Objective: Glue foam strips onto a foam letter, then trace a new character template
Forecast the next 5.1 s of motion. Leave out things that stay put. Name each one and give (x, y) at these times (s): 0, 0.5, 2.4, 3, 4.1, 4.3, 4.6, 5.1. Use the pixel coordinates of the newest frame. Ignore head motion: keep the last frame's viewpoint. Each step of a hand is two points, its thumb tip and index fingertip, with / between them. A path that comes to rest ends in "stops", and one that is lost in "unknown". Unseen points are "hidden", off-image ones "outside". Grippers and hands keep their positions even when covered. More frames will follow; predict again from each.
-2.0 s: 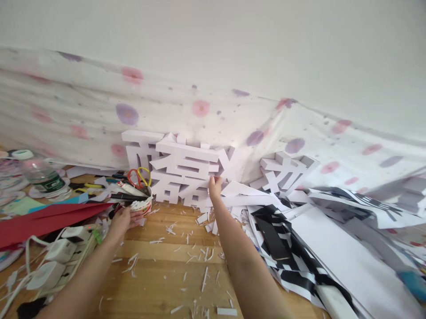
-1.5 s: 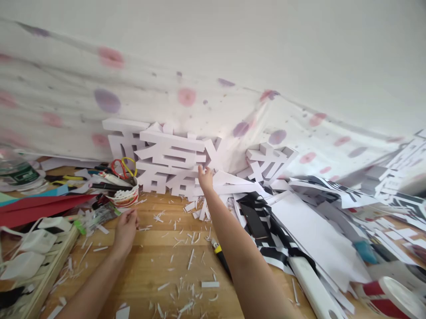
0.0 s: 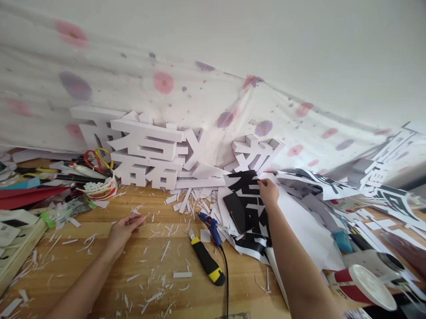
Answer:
paper template printed with 磊: (246, 197) (239, 166) (144, 232) stops
black smartphone: (235, 211) (235, 211) (228, 179) (225, 183) (217, 178) stops
curled paper template with black strokes: (252, 242) (252, 242) (252, 242) (252, 242) (247, 216) (246, 217) (248, 209) (259, 210)
left hand: (144, 219)/(142, 215) (161, 197)/(160, 195) (114, 219)/(104, 218) (154, 188)/(155, 181) (158, 180)/(157, 171) (143, 182)/(143, 176) (146, 192)/(147, 186) (145, 195)/(146, 191)
right hand: (260, 181)/(259, 182) (270, 154)/(272, 158) (225, 188)/(236, 183) (228, 193)/(234, 185) (234, 250)/(234, 220) (238, 244)/(234, 219) (259, 225)/(257, 220) (267, 217)/(265, 216)

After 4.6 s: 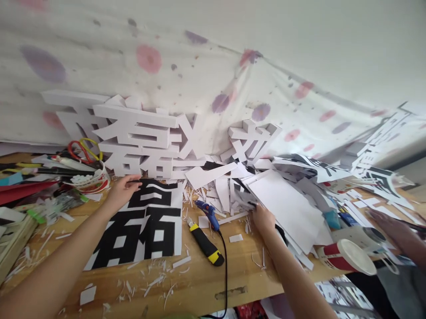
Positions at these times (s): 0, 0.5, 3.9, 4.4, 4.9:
curled paper template with black strokes: (245, 195) (255, 195) (248, 206) stops
paper template printed with 邓: hidden hidden hidden (71, 271) (132, 218)
right hand: (256, 210)/(254, 205) (263, 202)/(262, 200) (187, 192)/(189, 176) (144, 181)/(152, 186) (178, 173)/(184, 181)

